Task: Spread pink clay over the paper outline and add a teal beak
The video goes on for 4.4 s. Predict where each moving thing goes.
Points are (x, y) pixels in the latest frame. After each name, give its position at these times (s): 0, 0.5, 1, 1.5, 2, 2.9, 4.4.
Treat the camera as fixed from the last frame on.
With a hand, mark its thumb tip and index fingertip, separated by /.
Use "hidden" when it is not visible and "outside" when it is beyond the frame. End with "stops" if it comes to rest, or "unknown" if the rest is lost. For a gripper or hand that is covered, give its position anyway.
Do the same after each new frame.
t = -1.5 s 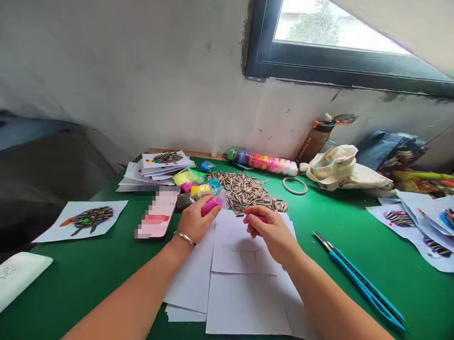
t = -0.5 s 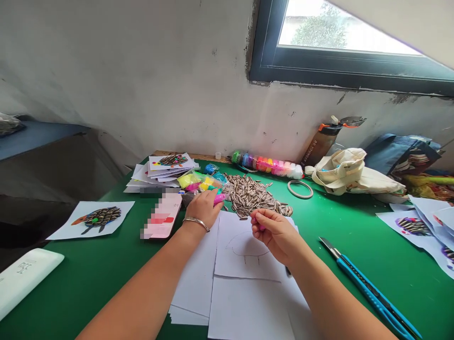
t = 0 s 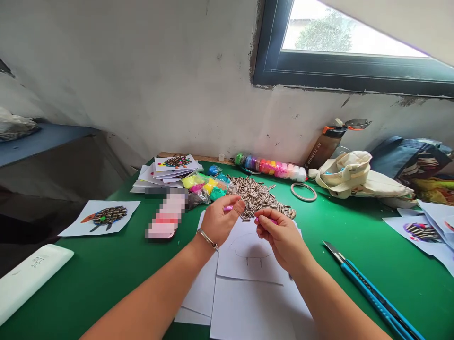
left hand: (244, 202)/(243, 199) (241, 205)/(260, 218) (244, 207)/(270, 210) (255, 207)/(280, 206) (248, 209)/(282, 213) (238, 200)/(266, 200) (253, 209)/(256, 209)
right hand: (258, 215)/(257, 215) (249, 232)/(237, 219) (247, 236)/(240, 210) (247, 239)/(252, 202) (247, 239)/(251, 200) (226, 270)/(229, 216) (259, 220)/(255, 209)

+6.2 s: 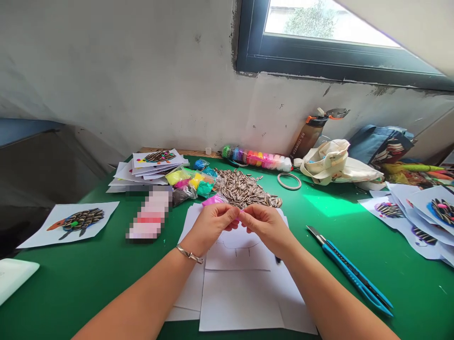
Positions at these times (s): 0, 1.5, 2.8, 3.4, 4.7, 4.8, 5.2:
left hand: (244, 206)/(241, 220) (245, 211)/(243, 218) (243, 213)/(235, 224) (247, 213)/(237, 225) (248, 216)/(238, 229) (249, 218)/(240, 230) (238, 201)/(241, 224)
right hand: (238, 214)/(241, 222) (239, 212)/(242, 224) (237, 214)/(243, 228) (240, 213)/(240, 226) (241, 214)/(239, 220) (241, 215)/(242, 222) (245, 208)/(244, 221)

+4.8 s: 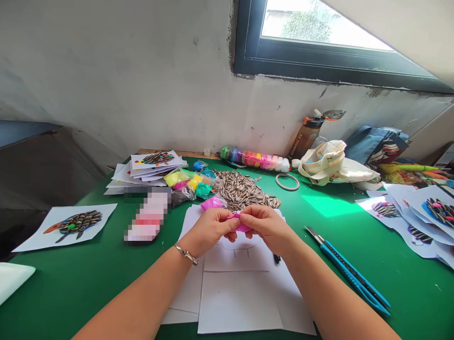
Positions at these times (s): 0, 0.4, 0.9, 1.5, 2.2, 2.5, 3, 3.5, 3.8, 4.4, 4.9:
left hand: (247, 219)/(238, 231) (237, 202)/(239, 225) (240, 207)/(240, 228) (241, 206)/(239, 225) (245, 221)/(241, 228) (243, 215)/(239, 226) (244, 225)/(244, 216) (244, 220)/(241, 227) (243, 220)/(237, 232) (241, 212)/(240, 227) (243, 222)/(240, 210)
right hand: (239, 216)/(240, 223) (244, 209)/(243, 222) (239, 214)/(243, 223) (239, 218)/(240, 210) (236, 223)/(239, 213) (238, 220)/(237, 217) (239, 216)/(236, 222) (240, 215)/(242, 225) (238, 216)/(236, 223) (240, 214)/(240, 219) (238, 216)/(240, 220)

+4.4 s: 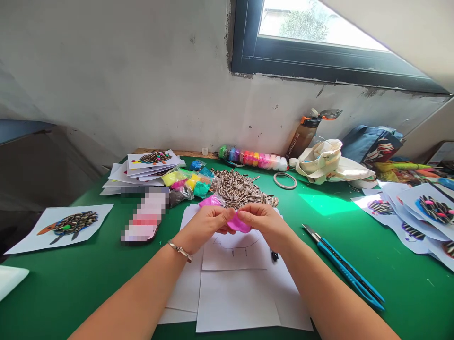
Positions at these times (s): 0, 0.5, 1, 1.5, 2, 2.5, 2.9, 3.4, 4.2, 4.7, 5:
left hand: (238, 211)/(238, 226) (241, 221)/(238, 209) (240, 218)/(239, 214) (242, 223)/(240, 227) (241, 219)/(241, 220) (241, 220)/(237, 226) (238, 217)/(236, 224) (238, 211)/(235, 226) (239, 213)/(234, 224) (233, 202)/(233, 215) (235, 206)/(235, 202)
right hand: (238, 213)/(238, 218) (236, 215)/(238, 219) (238, 211)/(239, 215) (235, 216)/(234, 219) (237, 212)/(238, 219) (236, 213)/(235, 216) (239, 209)/(238, 211) (240, 207)/(239, 211) (236, 211)/(234, 213) stops

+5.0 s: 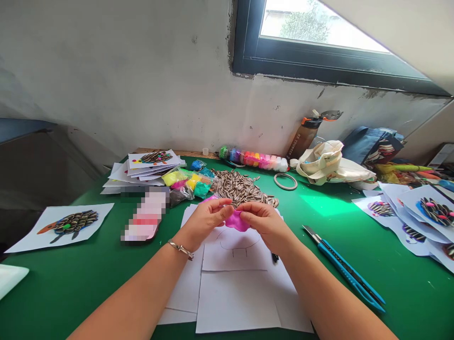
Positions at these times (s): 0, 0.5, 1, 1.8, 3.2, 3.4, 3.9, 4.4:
left hand: (236, 207)/(235, 203) (238, 209)/(234, 217) (239, 215)/(234, 219) (238, 212)/(234, 218) (237, 209)/(234, 216) stops
right hand: (238, 214)/(235, 212) (241, 208)/(239, 214) (238, 208)/(238, 206) (237, 208)/(238, 222) (232, 219)/(238, 229) (233, 217)/(236, 228) (231, 220)/(235, 231) (229, 221)/(232, 232)

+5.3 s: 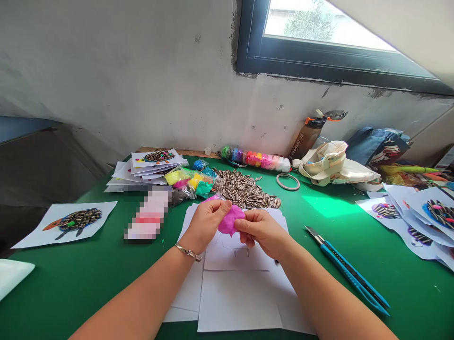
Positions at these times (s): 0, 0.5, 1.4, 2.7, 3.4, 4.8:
piece of pink clay: (231, 220) (235, 221) (236, 230) (235, 236) (235, 236) (240, 236)
left hand: (235, 201)/(236, 214) (238, 201)/(242, 214) (234, 231)/(237, 226) (212, 238)/(229, 233) (210, 243)/(228, 236) (228, 260)/(238, 243)
right hand: (233, 221)/(237, 232) (242, 209)/(240, 214) (245, 221)/(249, 231) (249, 232)/(254, 242) (249, 233)/(253, 243) (256, 230)/(259, 239)

